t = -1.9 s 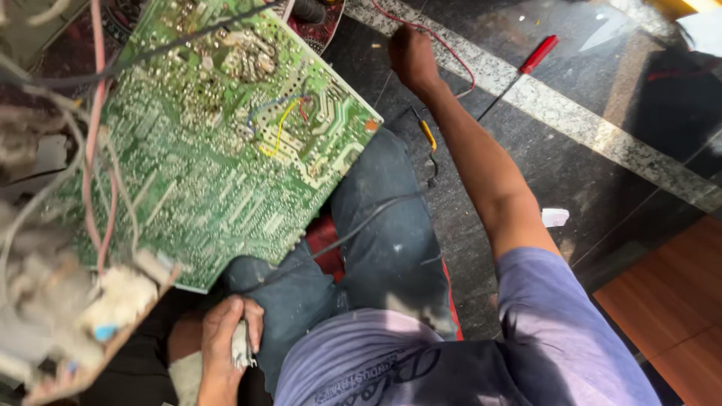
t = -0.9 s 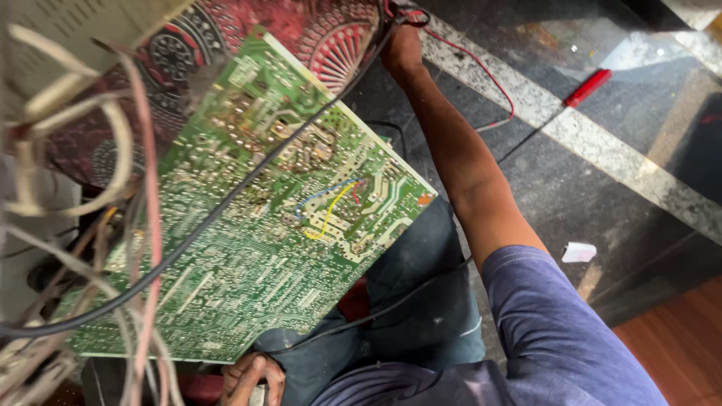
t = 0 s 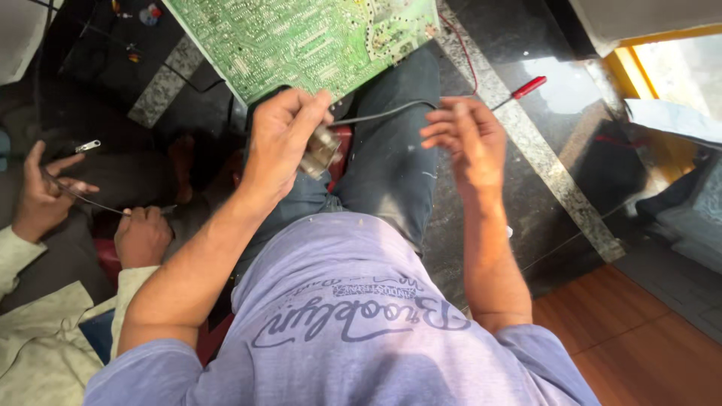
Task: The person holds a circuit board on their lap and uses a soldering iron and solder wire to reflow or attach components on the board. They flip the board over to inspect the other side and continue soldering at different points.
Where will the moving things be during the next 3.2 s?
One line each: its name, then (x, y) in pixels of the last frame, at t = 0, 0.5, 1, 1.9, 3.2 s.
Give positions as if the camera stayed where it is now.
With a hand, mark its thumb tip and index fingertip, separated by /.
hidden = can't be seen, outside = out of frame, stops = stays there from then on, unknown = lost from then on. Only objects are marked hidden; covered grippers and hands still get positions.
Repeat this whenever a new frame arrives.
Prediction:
large green and brown circuit board: (305, 34) (305, 34) (305, 34) (301, 4) (319, 71)
small metal heat sink with chip: (319, 151) (332, 160) (347, 169) outside (514, 119)
left hand: (320, 103)/(322, 127) (327, 111)/(335, 131) (349, 136)/(346, 145) (182, 19)/outside (116, 41)/(155, 50)
right hand: (461, 109)/(445, 105) (381, 164)/(367, 149) (364, 173)/(359, 146) outside (526, 111)/(516, 89)

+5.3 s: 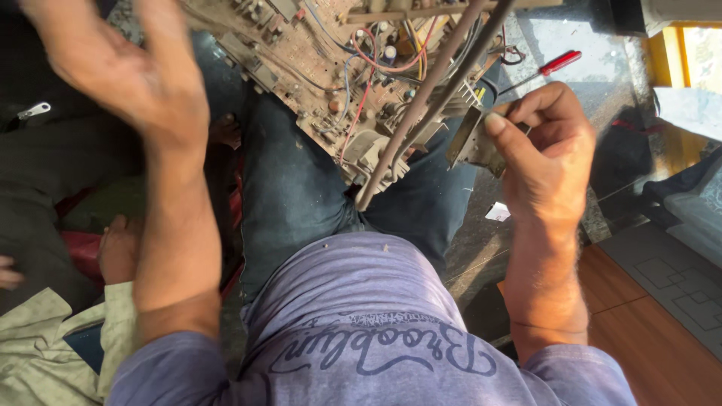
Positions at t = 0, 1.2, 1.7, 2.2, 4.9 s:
large green and brown circuit board: (350, 68) (362, 88) (375, 86) (388, 81) hidden
small metal heat sink with chip: (481, 141) (404, 74) (394, 64) (408, 45) (375, 70)
right hand: (497, 121)/(522, 116) (414, 112)/(386, 37) (405, 91)/(374, 29) (425, 79)/(412, 22) (387, 88)/(372, 44)

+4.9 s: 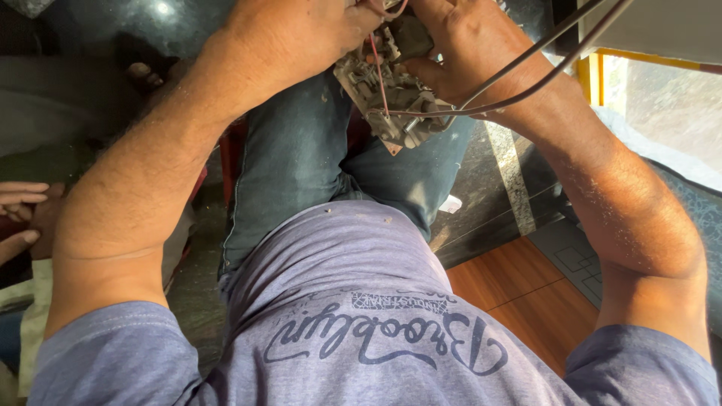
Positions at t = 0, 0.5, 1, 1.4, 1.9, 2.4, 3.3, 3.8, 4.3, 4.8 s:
large green and brown circuit board: hidden hidden hidden (383, 66) (394, 1) outside outside stops
small metal heat sink with chip: (413, 36) (404, 40) (405, 41) (405, 42) (405, 43) (405, 43) (399, 54) stops
right hand: (414, 60)/(412, 9) (404, 65)/(399, 20) (403, 51)/(398, 16) (409, 71)/(401, 9) (410, 82)/outside (451, 86)/(469, 59) (441, 106)/(456, 80) (439, 107)/(453, 82) stops

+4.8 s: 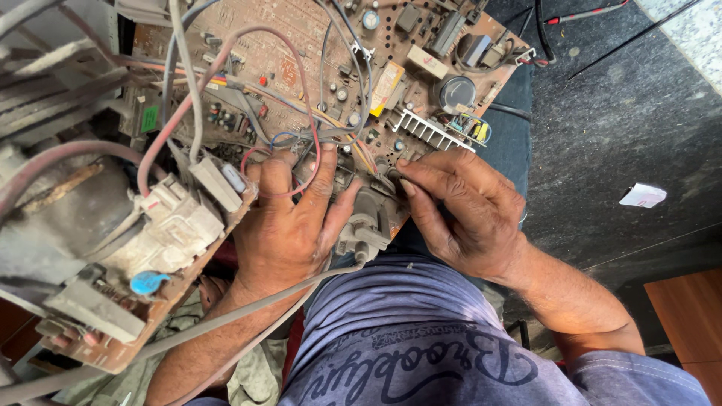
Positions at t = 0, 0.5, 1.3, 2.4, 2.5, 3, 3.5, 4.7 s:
large green and brown circuit board: (318, 95) (317, 95) (316, 96) (312, 104) (311, 108) (302, 146) (280, 155) (264, 146)
small metal heat sink with chip: (332, 169) (332, 170) (331, 172) (327, 177) (327, 177) (360, 164) (406, 136) (421, 127)
left hand: (353, 192)/(331, 149) (351, 197)/(331, 153) (354, 200)/(331, 151) (294, 170)/(295, 154) (293, 165)/(298, 157) (305, 160)/(308, 147) (306, 148)/(304, 140) (296, 177)/(302, 165)
right hand: (409, 182)/(406, 163) (408, 185)/(405, 166) (409, 186)/(405, 167) (446, 205)/(428, 185) (425, 188)/(413, 170) (382, 139)/(380, 117) (415, 120)/(421, 111) (497, 127)/(496, 88)

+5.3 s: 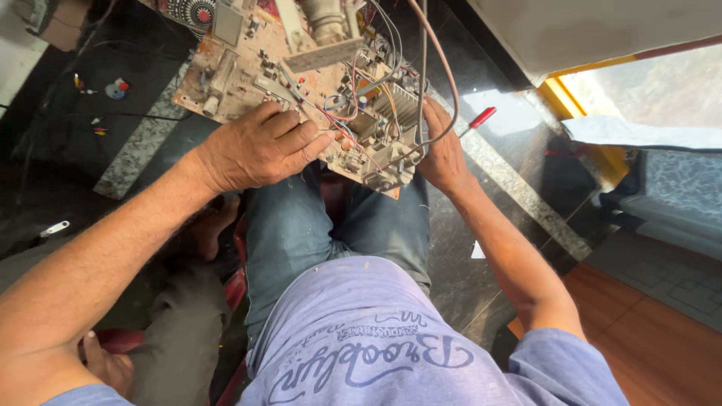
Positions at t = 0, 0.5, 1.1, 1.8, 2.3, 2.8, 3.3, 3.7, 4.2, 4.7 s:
large green and brown circuit board: (310, 90) (331, 126) (339, 159) (328, 145) (309, 122) (313, 112) (297, 118) stops
left hand: (305, 152)/(333, 132) (342, 178)/(365, 145) (370, 189)/(370, 119) (329, 131)/(322, 75) (282, 107)/(272, 73) (239, 82)/(247, 52) (208, 160)/(202, 121) (235, 211)/(231, 173) (297, 235)/(300, 195) (402, 211)/(396, 169)
right hand: (405, 141)/(421, 99) (450, 148)/(461, 90) (448, 167)/(441, 140) (426, 150)/(413, 129) (413, 126)/(403, 119) (395, 113)/(385, 107) (346, 66)/(341, 46) (333, 7)/outside (356, 61)/(347, 52) (405, 222)/(403, 197)

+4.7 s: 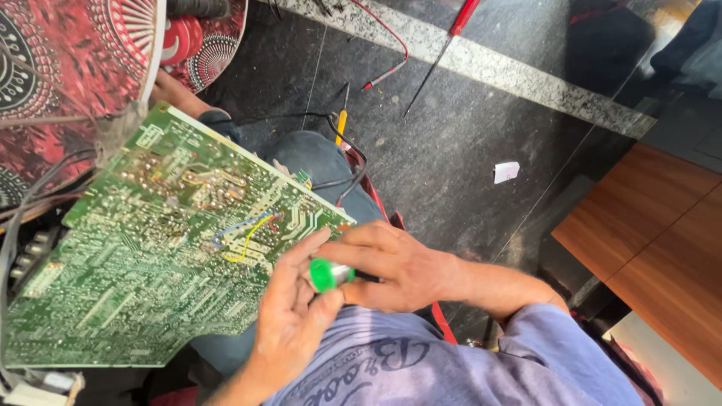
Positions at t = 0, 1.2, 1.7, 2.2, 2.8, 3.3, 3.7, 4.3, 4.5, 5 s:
yellow-handled soldering iron: (342, 122) (485, 100) (381, 282) (317, 286) (337, 235) (409, 168) (361, 147) (355, 138) (353, 139) (351, 131)
green spool of solder wire: (331, 274) (233, 301) (271, 267) (297, 277) (248, 300) (178, 264) hidden hidden hidden hidden
left hand: (333, 297)/(319, 237) (180, 315)/(252, 278) (224, 266)/(287, 239) (312, 297)/(306, 250) (282, 287)/(283, 271) (173, 244)/(183, 243) (199, 224)/(203, 227) (214, 221)/(217, 219) (214, 217)/(216, 216) (217, 210)/(213, 197)
right hand: (348, 293)/(333, 272) (483, 66)/(483, 70) (368, 249)/(380, 233) (321, 268)/(322, 270) (338, 239)/(351, 224) (472, 162)/(429, 130) (406, 124)/(388, 111) (401, 109)/(378, 105) (399, 111)/(376, 106) (396, 98)/(374, 101)

